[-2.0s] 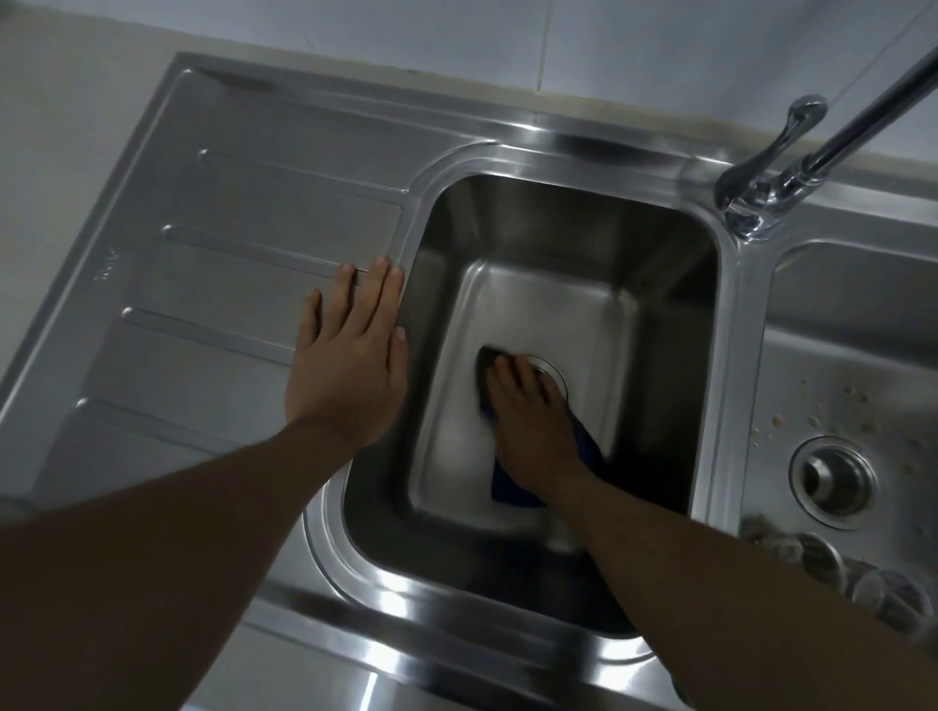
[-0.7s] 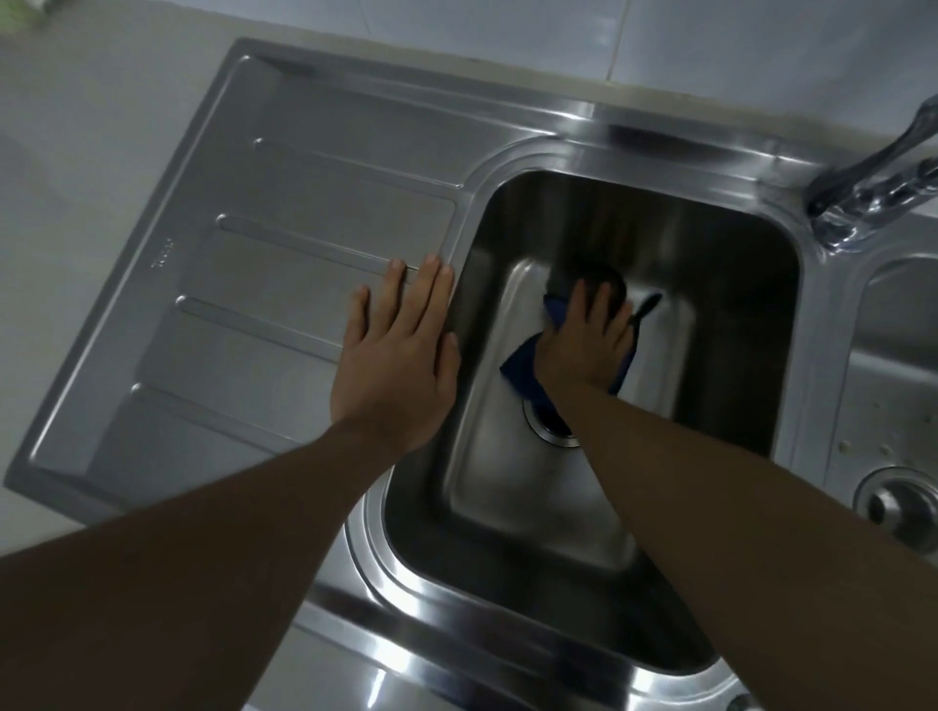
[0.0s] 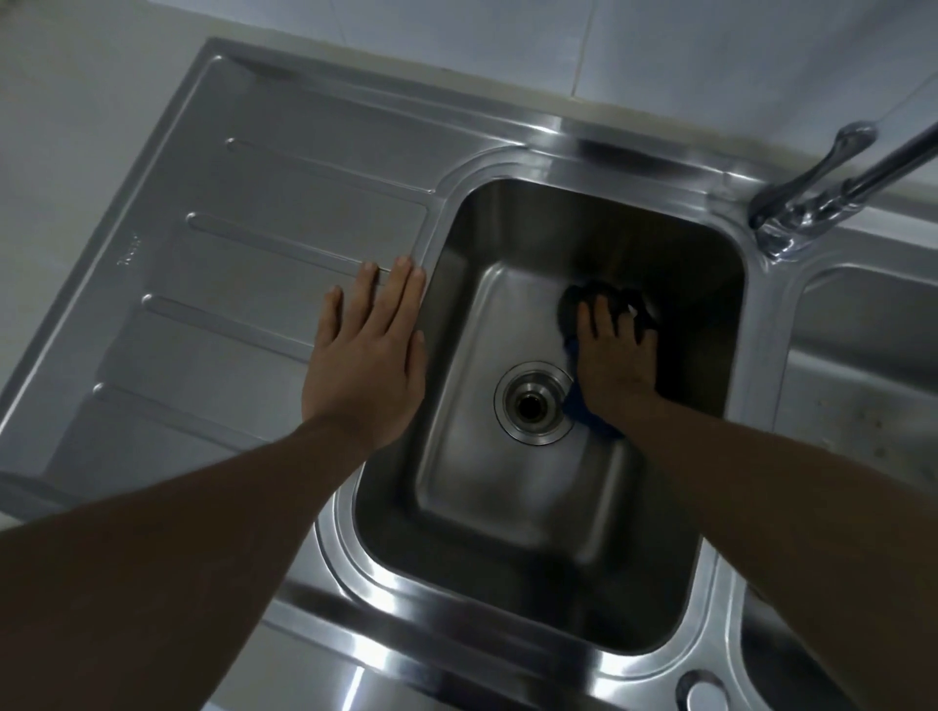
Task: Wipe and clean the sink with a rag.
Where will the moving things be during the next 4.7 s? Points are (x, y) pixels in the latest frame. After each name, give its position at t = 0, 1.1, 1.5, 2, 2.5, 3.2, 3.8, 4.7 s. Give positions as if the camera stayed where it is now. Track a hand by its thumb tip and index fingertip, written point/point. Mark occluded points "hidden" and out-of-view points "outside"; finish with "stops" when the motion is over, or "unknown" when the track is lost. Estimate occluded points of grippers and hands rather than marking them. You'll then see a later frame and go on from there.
blue and dark gray rag: (601, 352) (560, 567) (548, 565) (445, 531) (530, 478) (523, 474) (585, 567) (706, 584)
left hand: (414, 335)/(409, 271) (359, 456)/(347, 389) (357, 438)/(356, 373) (355, 435)/(352, 371) (359, 433)/(353, 370) (359, 437)/(354, 371) (375, 444)/(360, 378) (520, 527)/(512, 450)
right hand: (589, 361)/(591, 301) (503, 551)/(524, 557) (507, 550)/(520, 556) (421, 510)/(405, 499) (514, 473)/(470, 435) (520, 479)/(474, 435) (555, 535)/(533, 541) (661, 563)/(644, 500)

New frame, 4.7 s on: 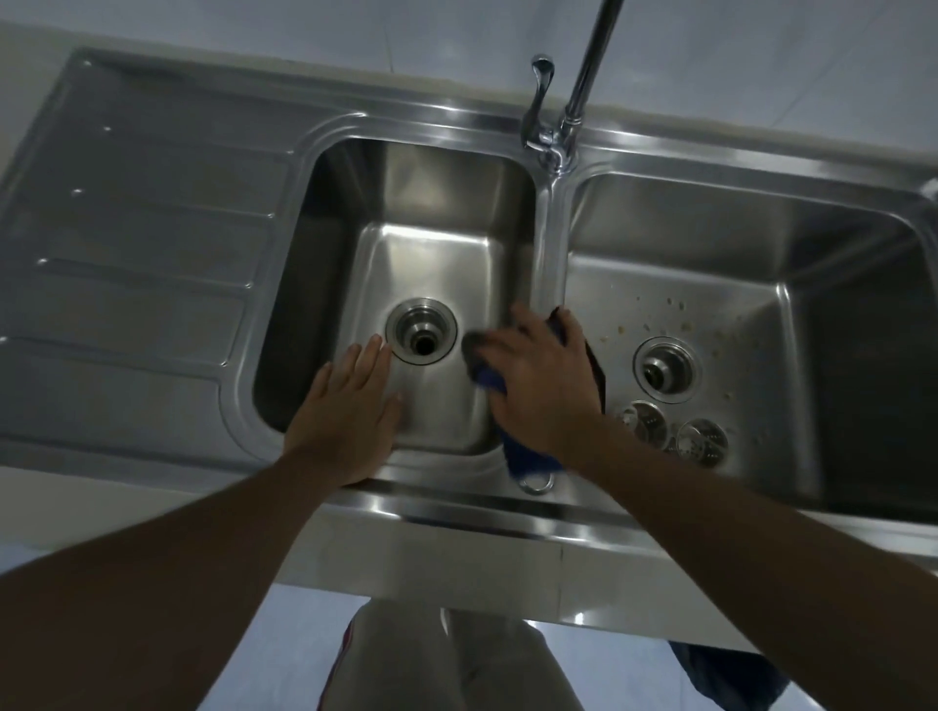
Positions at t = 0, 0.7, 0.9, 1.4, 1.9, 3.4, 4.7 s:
blue and dark gray rag: (531, 399) (521, 464) (432, 458) (540, 439) (530, 296) (565, 306) (748, 520)
left hand: (395, 393)/(384, 341) (280, 365)/(278, 316) (259, 368)/(256, 315) (316, 382)/(305, 328) (425, 412)/(410, 354) (433, 414)/(423, 359) (588, 403)/(581, 353)
right hand: (494, 387)/(484, 354) (441, 488)/(417, 447) (330, 479)/(320, 432) (482, 442)/(473, 400) (513, 277)/(526, 237) (572, 246)/(581, 247) (670, 506)/(651, 471)

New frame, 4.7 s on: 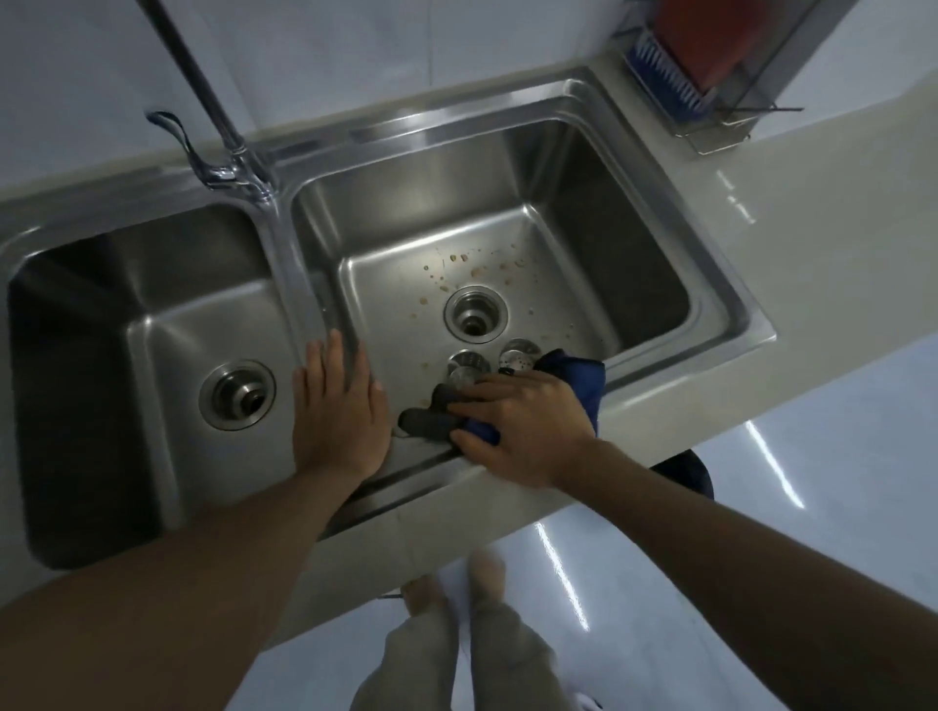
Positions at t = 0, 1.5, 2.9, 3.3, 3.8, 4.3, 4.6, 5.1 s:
blue and dark gray rag: (525, 403) (690, 227) (555, 127) (398, 160) (343, 177) (374, 203) (445, 199) (462, 206)
left hand: (375, 379)/(355, 341) (569, 362)/(536, 321) (325, 263)/(289, 224) (313, 268)/(288, 219) stops
right hand: (455, 427)/(449, 406) (630, 240)/(625, 193) (535, 98)/(546, 69) (381, 167)/(347, 135) (341, 193)/(293, 157) (366, 216)/(328, 214) (441, 205)/(407, 200) (493, 184)/(501, 189)

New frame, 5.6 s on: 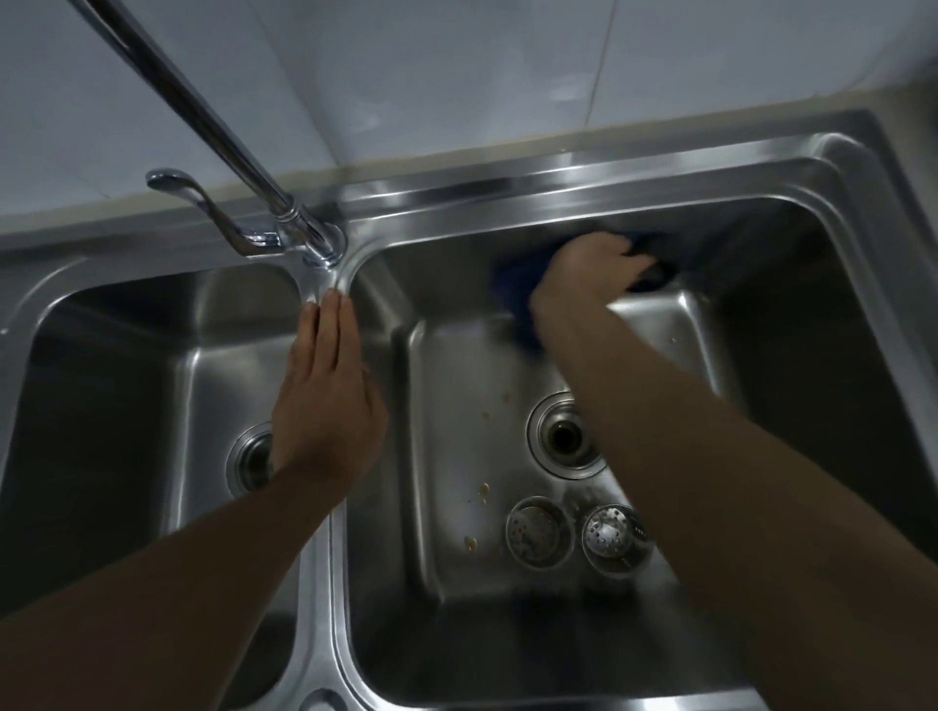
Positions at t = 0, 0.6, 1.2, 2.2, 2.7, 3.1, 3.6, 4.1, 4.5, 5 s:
blue and dark gray rag: (557, 281) (463, 310) (508, 347) (622, 355) (480, 389) (449, 423) (488, 363) (671, 417) (704, 484) (730, 566)
right hand: (625, 247)/(643, 256) (477, 324)/(480, 268) (498, 370)/(493, 350) (596, 382)/(603, 347) (473, 412)/(466, 380) (455, 457)/(436, 430) (480, 379)/(472, 350) (646, 429)/(652, 393) (652, 480)/(654, 444) (662, 528)/(658, 465)

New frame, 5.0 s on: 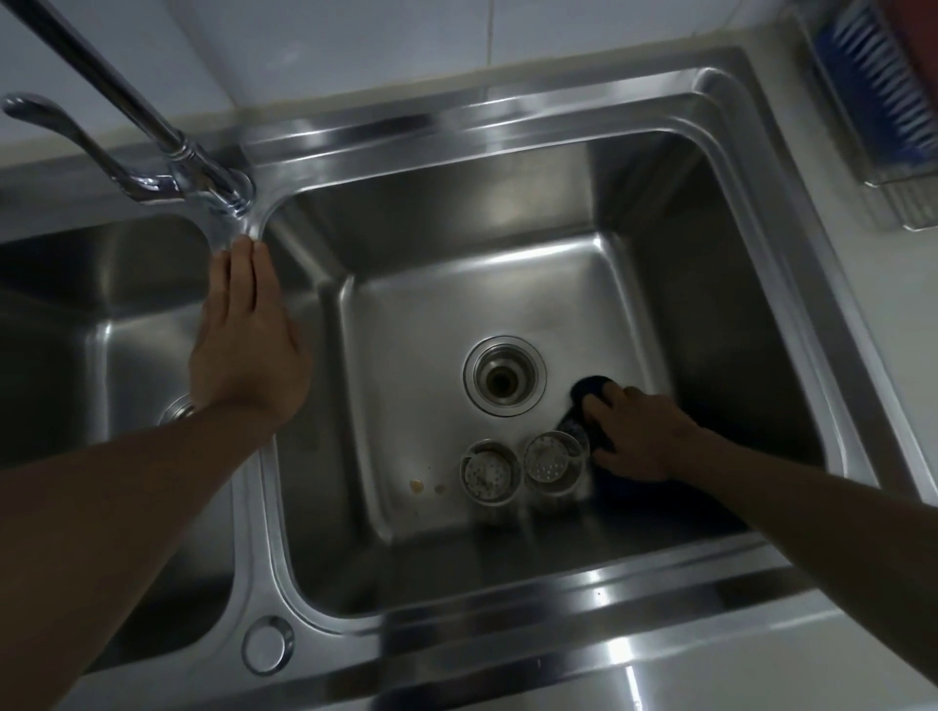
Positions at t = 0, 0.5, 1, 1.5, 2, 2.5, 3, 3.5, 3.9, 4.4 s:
blue and dark gray rag: (623, 447) (561, 442) (561, 442) (561, 442) (561, 442) (561, 442) (561, 442) (561, 442) (589, 427) (464, 463)
metal drain strainer basket: (490, 474) (490, 474) (443, 409) (391, 304) stops
metal drain strainer basket: (553, 460) (553, 460) (553, 460) (553, 460) (553, 460) (535, 449) (464, 294) (458, 289) stops
right hand: (590, 450)/(584, 396) (481, 443)/(488, 427) (450, 383)/(462, 396) (412, 290)/(424, 306) (473, 391)/(507, 389) (492, 403)/(530, 418) (494, 239)/(508, 277) (522, 287)/(539, 302) (580, 427)/(583, 378) (452, 451)/(457, 406)

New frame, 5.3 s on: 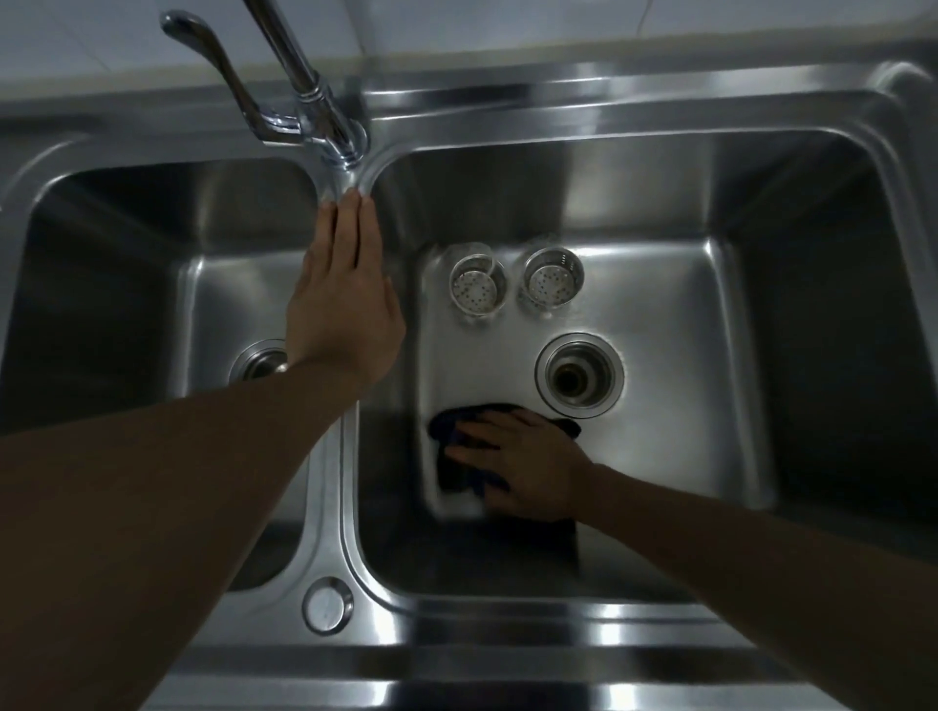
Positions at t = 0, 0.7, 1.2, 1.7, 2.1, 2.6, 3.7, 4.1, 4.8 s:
blue and dark gray rag: (501, 457) (624, 424) (672, 391) (599, 422) (464, 433) (439, 526) (563, 448) (609, 518) hidden
left hand: (378, 281)/(356, 202) (378, 286)/(356, 202) (379, 289)/(355, 203) (381, 279)/(356, 202) (375, 262)/(355, 200) (368, 269)/(358, 199) (366, 277)/(357, 198) (373, 276)/(358, 201) (605, 397)/(623, 373)
right hand: (483, 487)/(451, 445) (554, 387)/(565, 391) (617, 402)/(605, 355) (558, 451)/(537, 408) (427, 454)/(414, 403) (399, 516)/(387, 434) (515, 464)/(488, 432) (562, 520)/(536, 493) (774, 379)/(729, 314)

